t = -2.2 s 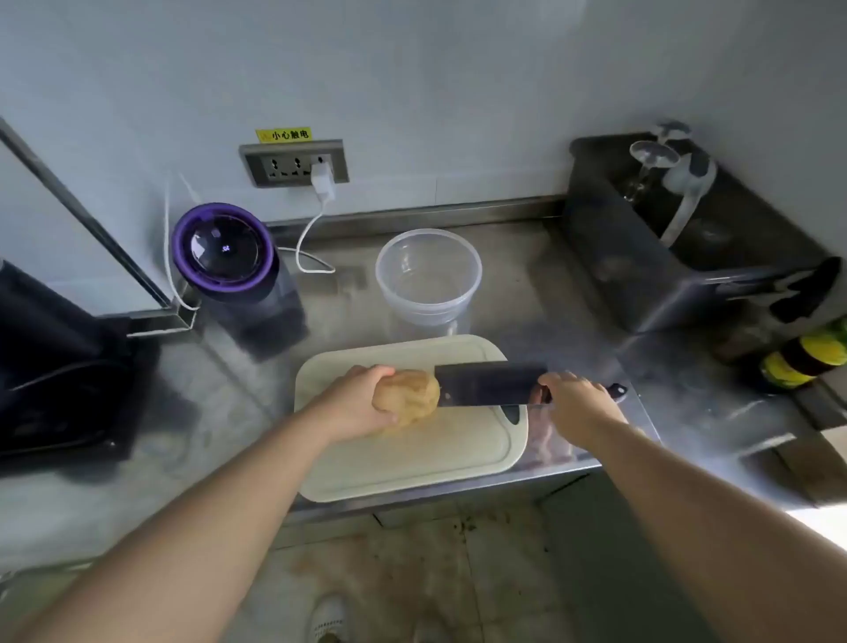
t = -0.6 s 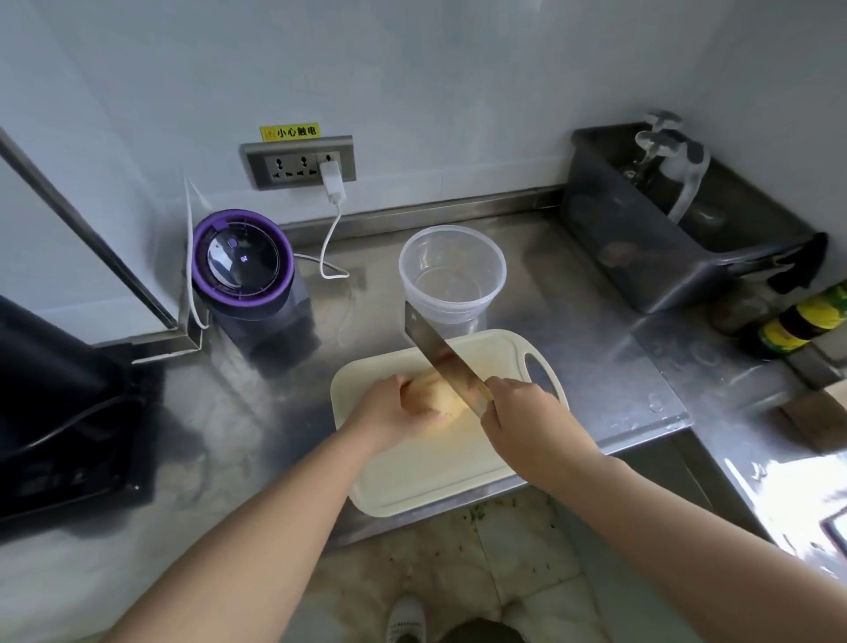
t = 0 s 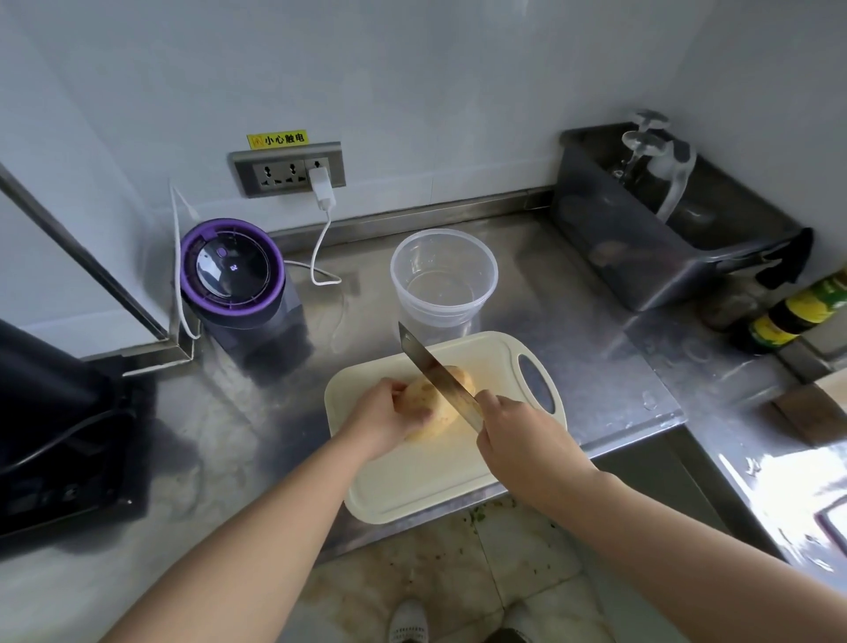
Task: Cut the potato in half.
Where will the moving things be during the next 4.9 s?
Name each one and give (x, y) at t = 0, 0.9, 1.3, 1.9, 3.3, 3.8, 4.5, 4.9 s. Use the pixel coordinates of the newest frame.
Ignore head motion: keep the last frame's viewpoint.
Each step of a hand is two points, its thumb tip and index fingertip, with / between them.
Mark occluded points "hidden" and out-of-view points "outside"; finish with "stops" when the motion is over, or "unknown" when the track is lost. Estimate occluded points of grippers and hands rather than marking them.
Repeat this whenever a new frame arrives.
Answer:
kitchen cleaver: (446, 382) (432, 384) (427, 379) (437, 393) (439, 377) (433, 372) (415, 382) (412, 382)
peeled potato: (434, 402) (436, 402) (433, 399) (438, 399) (410, 399) (402, 401) stops
left hand: (433, 412)/(407, 387) (433, 411)/(405, 388) (435, 411)/(405, 392) (430, 409)/(402, 388) (429, 420)/(397, 371) (414, 420)/(390, 371) (405, 399)/(393, 399) (408, 395)/(395, 405)
right hand: (487, 419)/(477, 407) (498, 440)/(463, 385) (489, 427)/(456, 379) (472, 447)/(483, 433) (470, 413)/(486, 415) (460, 403)/(475, 408) (458, 413)/(458, 407) (466, 427)/(449, 398)

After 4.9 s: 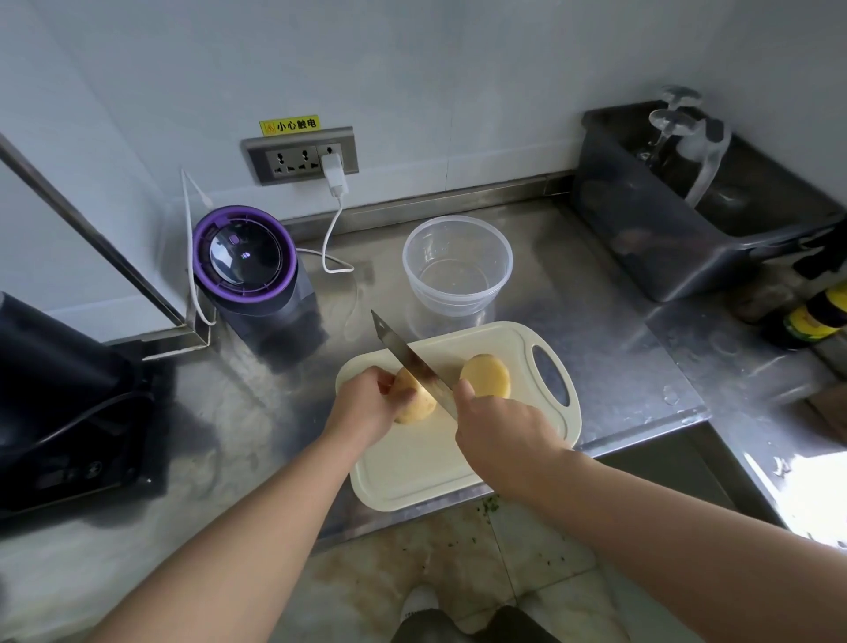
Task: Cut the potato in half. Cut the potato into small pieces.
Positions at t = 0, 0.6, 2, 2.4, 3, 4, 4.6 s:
kitchen cleaver: (421, 371) (414, 376) (524, 300) (548, 298) (534, 327) (508, 364) (499, 365)
peeled potato: (410, 396) (408, 384) (433, 384) stops
peeled potato piece: (484, 378) (484, 378) (493, 372) (506, 362) (493, 386) stops
left hand: (418, 384)/(405, 394) (407, 382)/(397, 381) (520, 383)/(480, 340) (509, 385)/(495, 336) (490, 392)/(480, 348) (486, 376)/(464, 376) (484, 376)/(462, 370)
right hand: (475, 418)/(458, 388) (471, 421)/(454, 393) (552, 343)/(563, 352) (579, 341)/(593, 354) (565, 360)/(573, 361) (566, 423)/(541, 372) (552, 423)/(531, 394)

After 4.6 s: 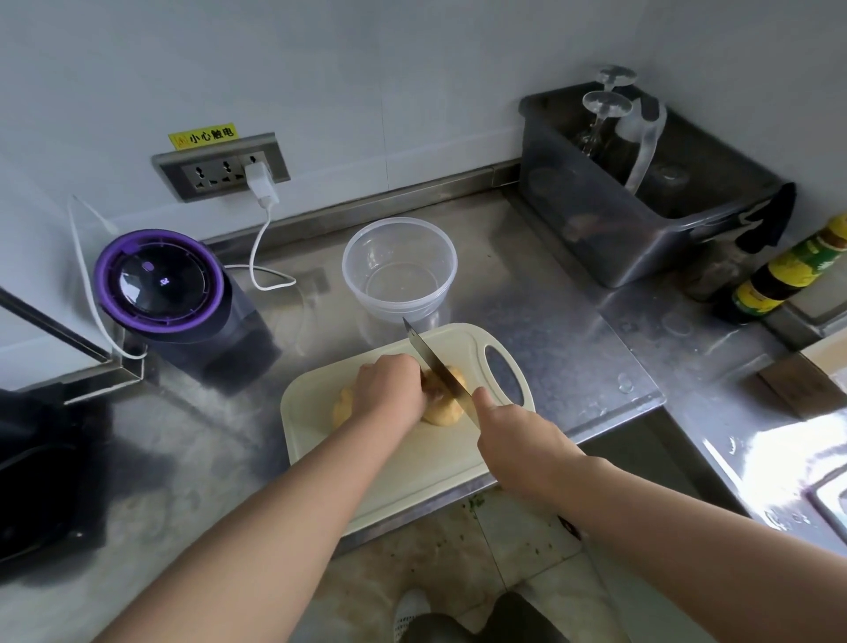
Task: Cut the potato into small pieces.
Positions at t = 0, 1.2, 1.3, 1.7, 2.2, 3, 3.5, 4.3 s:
kitchen cleaver: (443, 374) (445, 335) (456, 326) (458, 336) (445, 354) (426, 392) (413, 374) (465, 327)
peeled potato piece: (443, 395) (442, 394) (443, 389) (428, 372) (418, 383) (420, 383) (425, 381) (430, 403)
left hand: (433, 384)/(413, 380) (447, 395)/(418, 374) (458, 406)/(418, 379) (430, 388)/(419, 342) (418, 386)/(401, 364) (430, 400)/(393, 379) (380, 387)/(340, 361) (436, 414)/(432, 380)
right hand: (499, 429)/(478, 401) (501, 385)/(490, 368) (506, 374)/(496, 357) (499, 374)/(489, 351) (484, 396)/(478, 382) (482, 442)/(458, 408) (469, 413)/(454, 400) (505, 372)/(503, 367)

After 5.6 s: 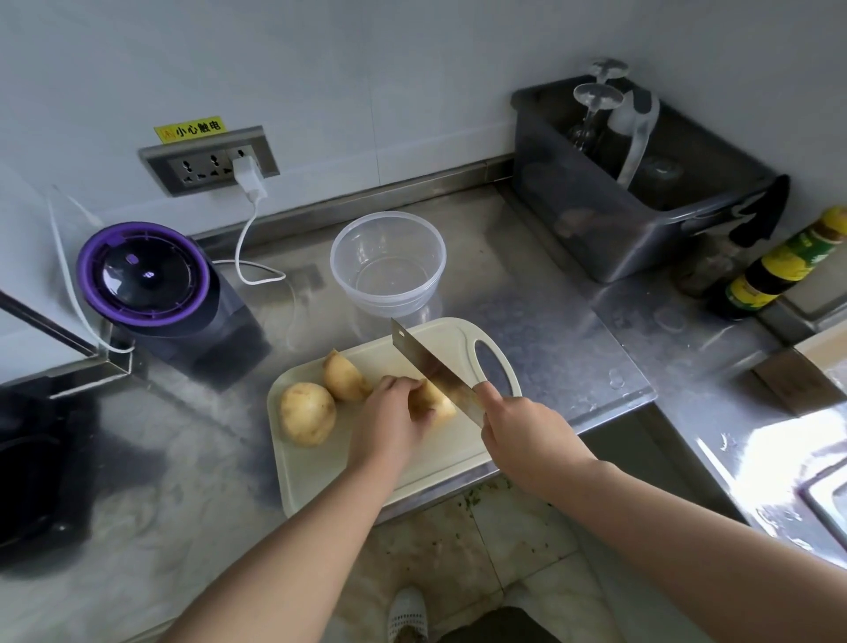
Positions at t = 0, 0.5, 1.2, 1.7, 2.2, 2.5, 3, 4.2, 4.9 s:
kitchen cleaver: (441, 375) (439, 379) (439, 358) (433, 378) (433, 377) (430, 377) (434, 361) (424, 373) (424, 371)
right hand: (498, 415)/(481, 398) (491, 423)/(474, 408) (494, 399)/(481, 388) (493, 417)/(469, 399) (490, 425)/(461, 405) (475, 410)/(468, 404) (491, 404)/(474, 389) (472, 409)/(462, 402) (474, 411)/(464, 403)

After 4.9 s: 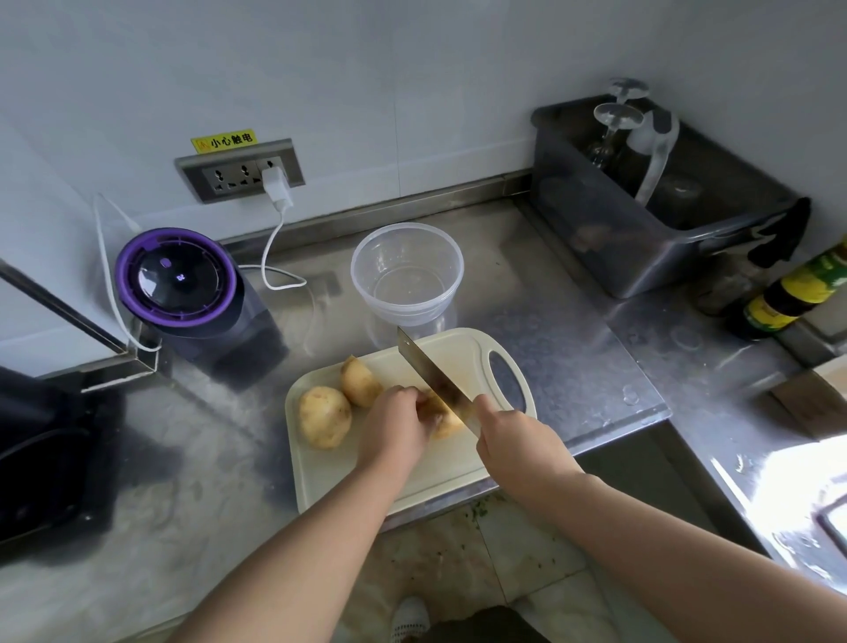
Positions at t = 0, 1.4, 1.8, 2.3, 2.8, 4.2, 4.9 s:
kitchen cleaver: (439, 381) (433, 377) (426, 380) (431, 368) (431, 378) (424, 380) (424, 389)
right hand: (488, 421)/(478, 414) (487, 422)/(471, 406) (484, 430)/(461, 410) (481, 418)/(469, 406) (482, 423)/(467, 410) (476, 422)/(459, 405) (471, 433)/(455, 416)

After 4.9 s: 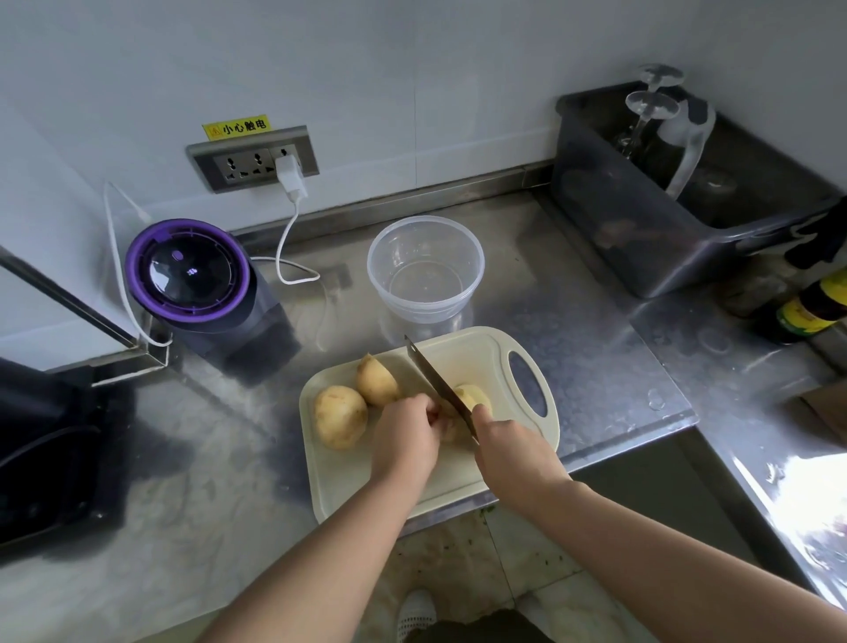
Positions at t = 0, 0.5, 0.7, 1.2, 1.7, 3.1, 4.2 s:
left hand: (439, 406)/(436, 404) (445, 413)/(435, 402) (444, 413)/(434, 405) (435, 417)/(439, 414) (437, 415)/(437, 416) (436, 418)/(436, 418) (419, 417)/(430, 427)

